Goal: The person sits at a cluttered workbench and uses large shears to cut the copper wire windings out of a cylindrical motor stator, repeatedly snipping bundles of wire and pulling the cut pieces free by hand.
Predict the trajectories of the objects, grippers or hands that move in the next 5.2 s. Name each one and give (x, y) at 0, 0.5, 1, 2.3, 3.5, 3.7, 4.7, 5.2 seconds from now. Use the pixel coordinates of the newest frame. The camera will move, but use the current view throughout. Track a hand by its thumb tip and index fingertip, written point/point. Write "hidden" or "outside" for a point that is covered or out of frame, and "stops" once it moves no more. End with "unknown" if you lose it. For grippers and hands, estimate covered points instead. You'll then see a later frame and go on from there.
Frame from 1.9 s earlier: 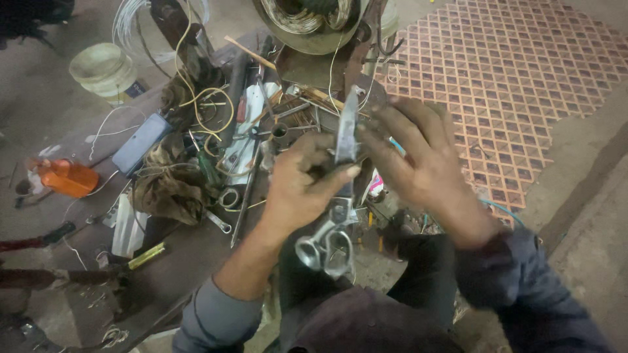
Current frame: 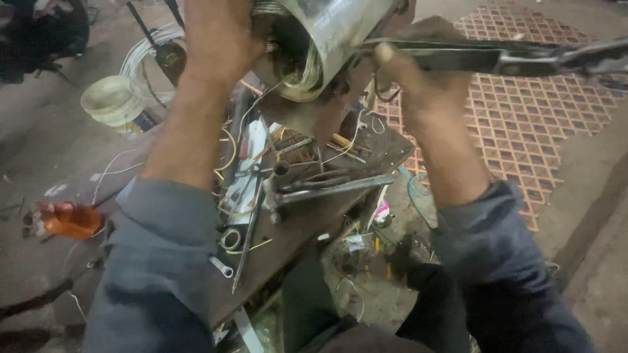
large metal shears: (520, 61) (487, 90) (487, 70) (493, 35) (493, 28) (449, 172) (354, 282) (346, 268)
cylindrical motor stator with wire windings: hidden (307, 37) (295, 38) (285, 46) (294, 33) (294, 38) (326, 76) (326, 76)
right hand: (380, 52)/(399, 42) (367, 64)/(380, 58) (359, 48)/(365, 40) (359, 36)/(371, 33) (366, 29)/(375, 26) (355, 176)/(357, 167) (318, 249)/(294, 232) (352, 238)/(325, 216)

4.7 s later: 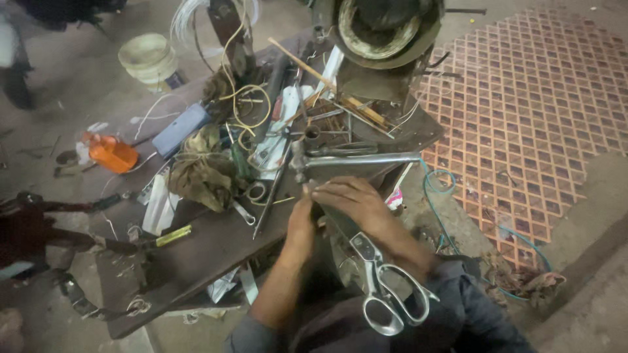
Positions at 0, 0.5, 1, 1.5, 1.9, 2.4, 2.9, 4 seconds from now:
large metal shears: (366, 249) (358, 238) (341, 169) (347, 176) (359, 178) (353, 142) (338, 132) (338, 132)
cylindrical motor stator with wire windings: (381, 24) (381, 24) (381, 24) (381, 24) (381, 24) (381, 24) (382, 13) (389, 13)
left hand: (307, 188)/(331, 192) (315, 170)/(330, 183) (284, 119)/(291, 128) (306, 113)/(303, 114) (326, 114)/(326, 112) (337, 94)/(325, 76) (353, 65)/(362, 51) (356, 65)/(361, 54)
right hand: (336, 213)/(316, 194) (368, 211)/(346, 185) (367, 225)/(364, 201) (362, 222)/(366, 199) (358, 220)/(372, 201) (357, 170)/(371, 164) (383, 131)/(399, 123) (392, 68)/(439, 25)

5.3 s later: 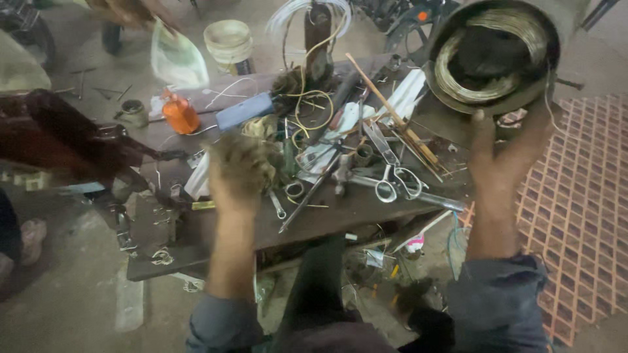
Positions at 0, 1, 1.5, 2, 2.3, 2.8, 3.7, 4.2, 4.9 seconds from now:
cylindrical motor stator with wire windings: (494, 57) (495, 53) (495, 54) (492, 55) (488, 74) stops
pale green banknote: (179, 57) (234, 149) (245, 157) (274, 167) (318, 187) (364, 230) (372, 255) hidden hidden
left hand: (204, 145)/(233, 132) (236, 159)/(249, 149) (252, 170)/(261, 154) (279, 183)/(282, 167) (321, 209)/(329, 186) (351, 230)/(368, 213) (342, 231)/(367, 213) (340, 179)/(321, 121) (323, 105)/(288, 38)
right hand: (479, 116)/(532, 97) (476, 112)/(530, 88) (477, 115)/(531, 93) (479, 112)/(533, 87) (472, 141)/(526, 115) (389, 240)/(380, 222) (372, 258)/(378, 246) outside outside

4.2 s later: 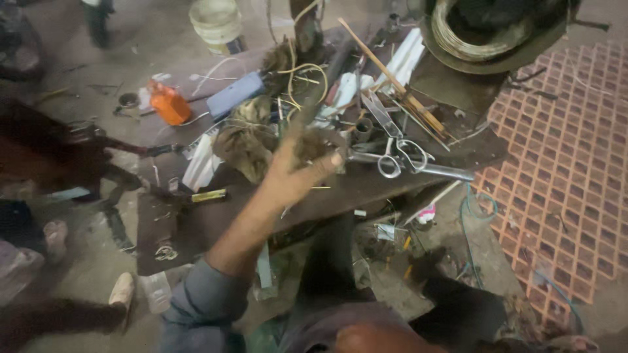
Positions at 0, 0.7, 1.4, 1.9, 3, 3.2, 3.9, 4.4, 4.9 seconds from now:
large metal shears: (391, 130) (391, 130) (391, 130) (391, 130) (391, 130) (391, 130) (391, 130) (390, 128) (405, 136)
cylindrical motor stator with wire windings: (496, 22) (496, 22) (496, 22) (496, 22) outside (557, 8) (574, 39) (606, 8) (578, 9)
left hand: (337, 160)/(312, 98) (311, 81)/(265, 8) (328, 152)/(320, 103) (348, 184)/(351, 152) (419, 103)/(429, 67) (445, 60)/(473, 30) (515, 56)/(508, 32) (526, 37)/(510, 24) (491, 53)/(498, 41)
right hand: outside/(342, 350) (332, 350)/(333, 339) (385, 231)/(375, 219) (525, 129)/(625, 109) (468, 99)/(512, 56) (489, 100)/(531, 57) (420, 165)/(435, 158) (386, 164)/(390, 157) (400, 164)/(418, 161)

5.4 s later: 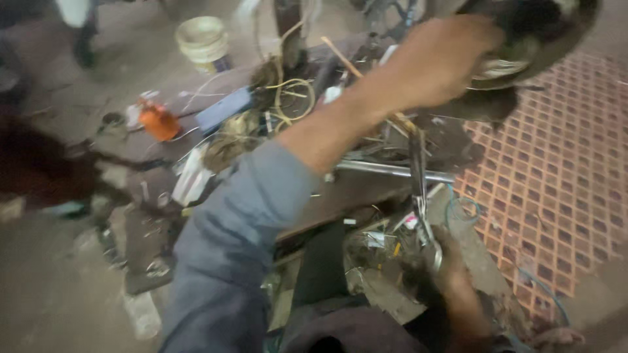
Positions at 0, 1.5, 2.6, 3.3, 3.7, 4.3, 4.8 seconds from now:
large metal shears: (420, 201) (433, 128) (434, 126) (436, 120) (436, 128) (419, 162) (430, 144)
cylindrical motor stator with wire windings: (525, 34) (486, 27) (484, 25) (481, 28) (477, 28) (477, 30) (484, 27)
left hand: (479, 66)/(497, 36) (458, 69)/(445, 61) (458, 69)/(449, 60) (451, 72)/(450, 60) (451, 72)/(444, 63) (437, 89)/(448, 57) (435, 80)/(439, 58)
right hand: (440, 225)/(420, 230) (402, 155)/(415, 147) (399, 159)/(410, 154) (398, 151)/(412, 149) (402, 162)/(409, 161) (390, 190)/(405, 193) (400, 160)/(410, 165)

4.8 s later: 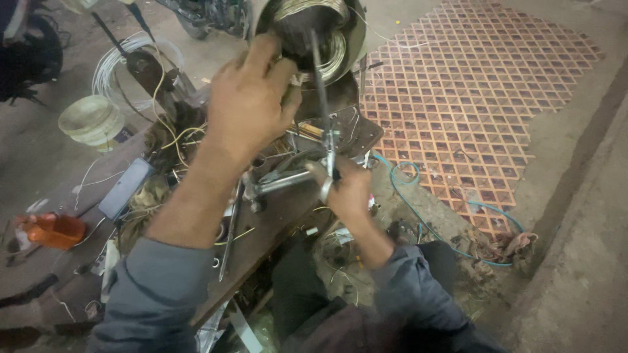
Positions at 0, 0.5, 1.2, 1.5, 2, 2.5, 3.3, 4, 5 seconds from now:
large metal shears: (329, 142) (344, 147) (340, 182) (337, 171) (333, 127) (329, 125) (330, 139) (328, 132) (325, 153)
left hand: (295, 90)/(288, 72) (283, 88)/(269, 65) (283, 81)/(292, 72) (285, 83)/(296, 61) (285, 89)/(294, 60) (305, 78)/(294, 64) (305, 75)/(296, 63) (307, 74)/(300, 71) (295, 97)/(295, 66)
right hand: (310, 166)/(322, 166) (333, 188)/(338, 182) (348, 217)/(346, 202) (338, 206)/(333, 193) (322, 167)/(332, 162) (312, 163)/(322, 158) (316, 178)/(323, 173) (313, 172)/(324, 172) (306, 185)/(324, 181)

